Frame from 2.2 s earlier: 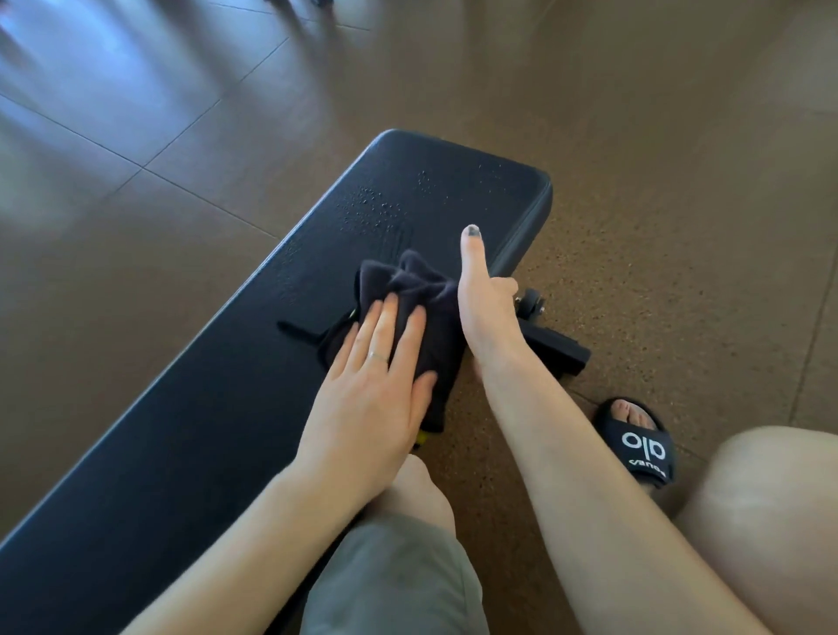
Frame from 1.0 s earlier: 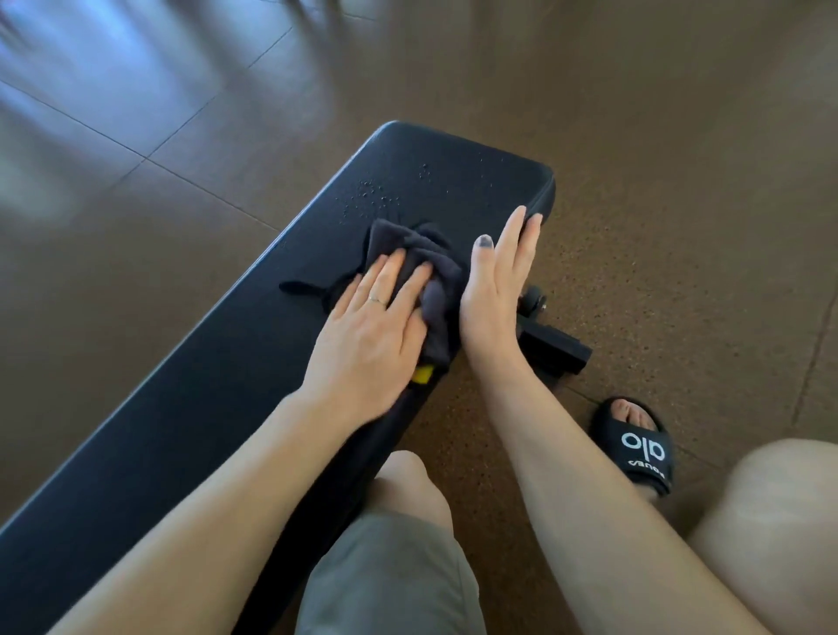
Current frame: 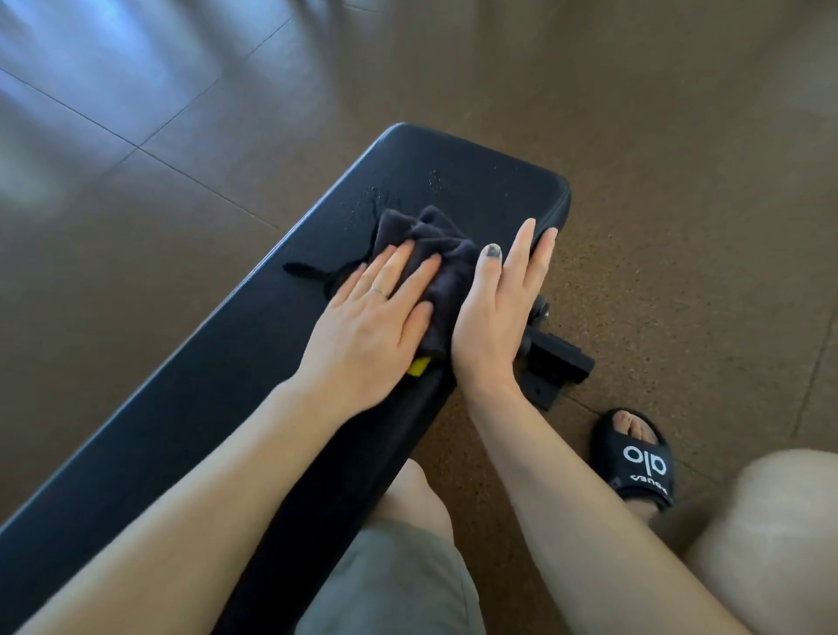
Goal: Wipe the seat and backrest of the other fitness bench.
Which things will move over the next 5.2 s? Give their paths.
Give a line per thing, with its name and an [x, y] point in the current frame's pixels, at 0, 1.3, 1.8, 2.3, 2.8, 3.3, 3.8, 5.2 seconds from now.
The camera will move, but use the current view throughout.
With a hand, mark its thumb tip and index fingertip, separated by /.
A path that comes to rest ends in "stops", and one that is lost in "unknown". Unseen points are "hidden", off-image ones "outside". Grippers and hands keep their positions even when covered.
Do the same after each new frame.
dark gray and yellow towel: [412, 275] [344, 271] [364, 292] [388, 257] [392, 229] [424, 213] [407, 214] [513, 206]
left hand: [424, 295]/[429, 246] [358, 288]/[356, 238] [369, 314]/[369, 261] [398, 273]/[382, 230] [400, 240]/[387, 202] [425, 227]/[425, 186] [402, 228]/[413, 186] [516, 244]/[534, 196]
right hand: [496, 250]/[535, 219] [496, 246]/[536, 216] [481, 243]/[529, 216] [504, 203]/[540, 171] [506, 213]/[541, 173] [511, 202]/[544, 166] [513, 207]/[544, 170] [572, 206]/[540, 216]

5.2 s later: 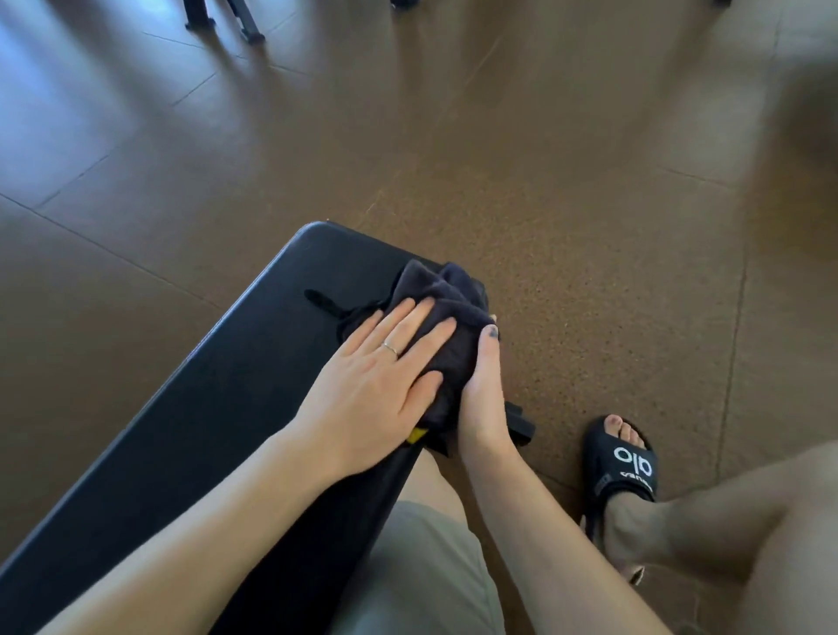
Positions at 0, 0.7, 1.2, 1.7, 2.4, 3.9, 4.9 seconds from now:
dark gray and yellow towel: [429, 327] [469, 297] [457, 321] [445, 263] [224, 338] [398, 296] [375, 246]
left hand: [435, 368]/[450, 314] [480, 334]/[490, 304] [458, 379]/[480, 329] [445, 247]/[432, 253] [206, 327]/[207, 344] [401, 328]/[413, 285] [363, 231]/[364, 232]
right hand: [488, 320]/[461, 320] [518, 342]/[463, 327] unknown

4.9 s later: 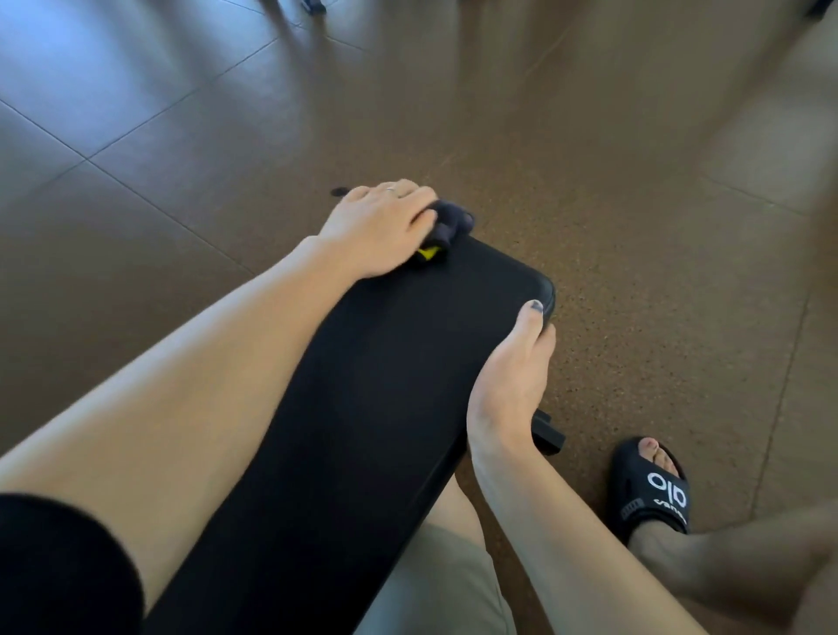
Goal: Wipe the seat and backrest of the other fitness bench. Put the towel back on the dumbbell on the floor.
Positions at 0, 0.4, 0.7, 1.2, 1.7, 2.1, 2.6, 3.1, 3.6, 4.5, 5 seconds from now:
dark gray and yellow towel: [439, 227] [306, 284] [351, 262] [487, 348] [604, 251] outside hidden hidden hidden hidden hidden
left hand: [430, 209]/[428, 211] [302, 303]/[295, 265] [386, 284]/[367, 238] [478, 431]/[503, 358] [594, 255]/[597, 238] outside unknown
right hand: [534, 308]/[546, 315] [529, 302]/[552, 315] [523, 297]/[545, 315] [608, 297]/[546, 299] [662, 215]/[603, 236] outside unknown

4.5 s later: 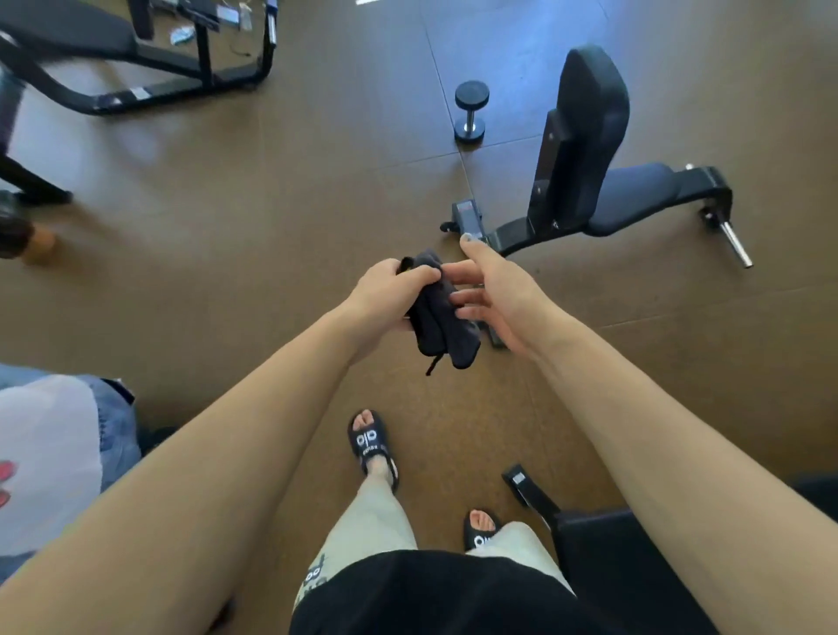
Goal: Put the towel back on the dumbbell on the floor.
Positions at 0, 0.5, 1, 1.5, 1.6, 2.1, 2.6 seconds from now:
dark gray and yellow towel: [440, 314] [376, 115] [402, 5] outside outside outside [474, 71]
left hand: [434, 269]/[432, 274] [360, 85]/[374, 93] outside outside outside outside [467, 62]/[469, 57]
right hand: [460, 240]/[435, 274] [392, 80]/[384, 92] outside/[412, 18] outside outside outside [481, 74]/[488, 79]

